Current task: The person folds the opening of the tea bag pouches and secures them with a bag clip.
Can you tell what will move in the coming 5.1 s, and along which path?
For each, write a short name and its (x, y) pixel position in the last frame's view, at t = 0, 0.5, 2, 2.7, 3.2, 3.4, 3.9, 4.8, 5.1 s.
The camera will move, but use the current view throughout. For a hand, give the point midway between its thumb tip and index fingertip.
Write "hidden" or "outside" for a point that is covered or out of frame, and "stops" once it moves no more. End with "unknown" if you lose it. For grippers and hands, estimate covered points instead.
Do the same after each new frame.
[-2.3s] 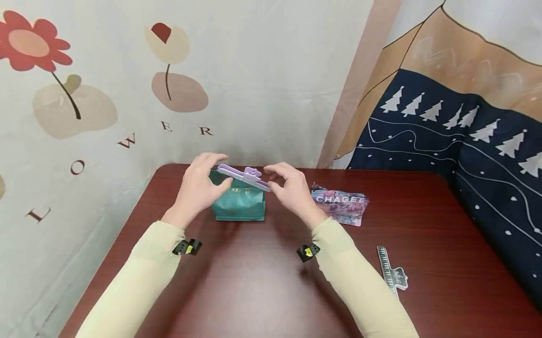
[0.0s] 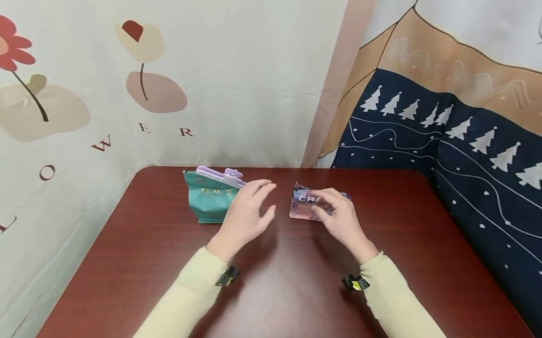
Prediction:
pink and purple patterned tea pouch: (315, 203) (315, 203) (329, 207) stops
left hand: (267, 195) (283, 197) (312, 196) stops
right hand: (304, 201) (311, 202) (335, 196) (332, 197) (332, 198) (332, 198) (330, 197) (332, 199) (333, 200)

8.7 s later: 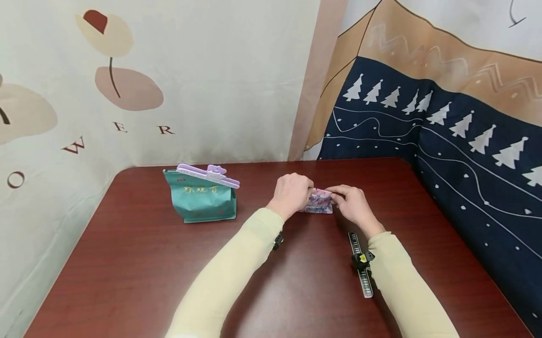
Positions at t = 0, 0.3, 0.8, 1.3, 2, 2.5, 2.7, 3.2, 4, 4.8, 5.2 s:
right hand: (322, 193) (324, 194) (324, 193) (327, 193) (335, 201) (341, 210) (342, 215) (348, 233) (360, 255) (366, 265) (368, 263)

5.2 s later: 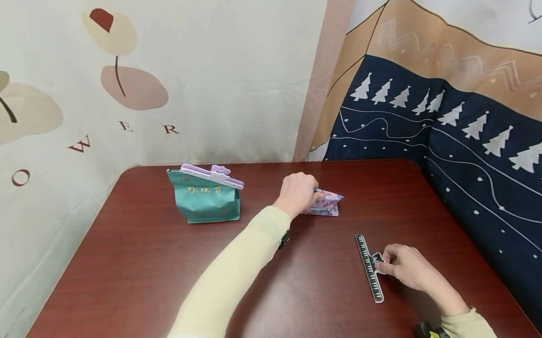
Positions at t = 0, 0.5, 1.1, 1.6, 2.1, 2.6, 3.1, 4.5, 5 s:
black and white piano-key bag clip: (371, 268) (373, 263) (372, 246) (368, 232) (366, 222) (363, 208) (360, 203) (354, 202) (355, 201)
right hand: (375, 268) (373, 260) (373, 245) (368, 229) (366, 217) (363, 208) (362, 203) (354, 204) (355, 204)

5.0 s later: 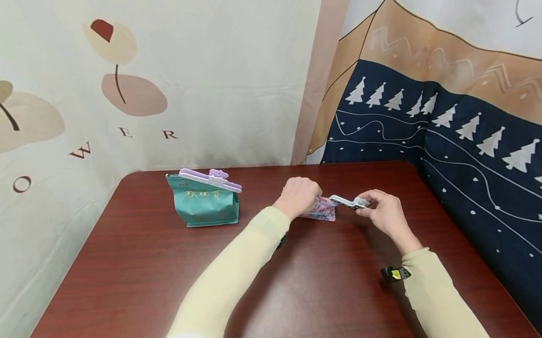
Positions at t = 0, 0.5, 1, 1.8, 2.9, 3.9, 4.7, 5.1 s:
black and white piano-key bag clip: (351, 203) (352, 204) (351, 204) (350, 204) (346, 204) (341, 202) (340, 202) (335, 200)
right hand: (352, 206) (352, 206) (352, 207) (350, 206) (346, 206) (340, 204) (338, 203) (334, 202)

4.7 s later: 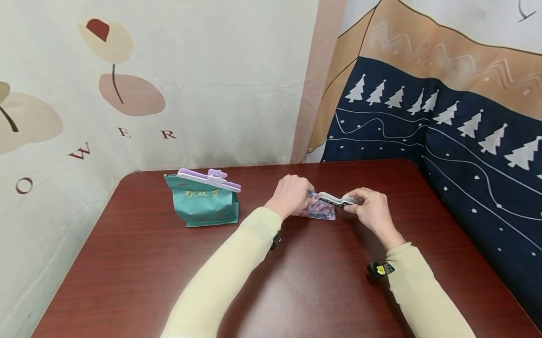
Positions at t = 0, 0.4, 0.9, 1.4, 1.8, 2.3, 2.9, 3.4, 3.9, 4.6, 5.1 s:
black and white piano-key bag clip: (340, 201) (335, 199) (335, 199) (335, 199) (335, 199) (333, 198) (332, 197) (328, 196) stops
left hand: (307, 198) (307, 199) (305, 199) (297, 197) stops
right hand: (338, 203) (334, 202) (334, 201) (334, 201) (333, 201) (331, 201) (330, 199) (327, 197) (325, 197) stops

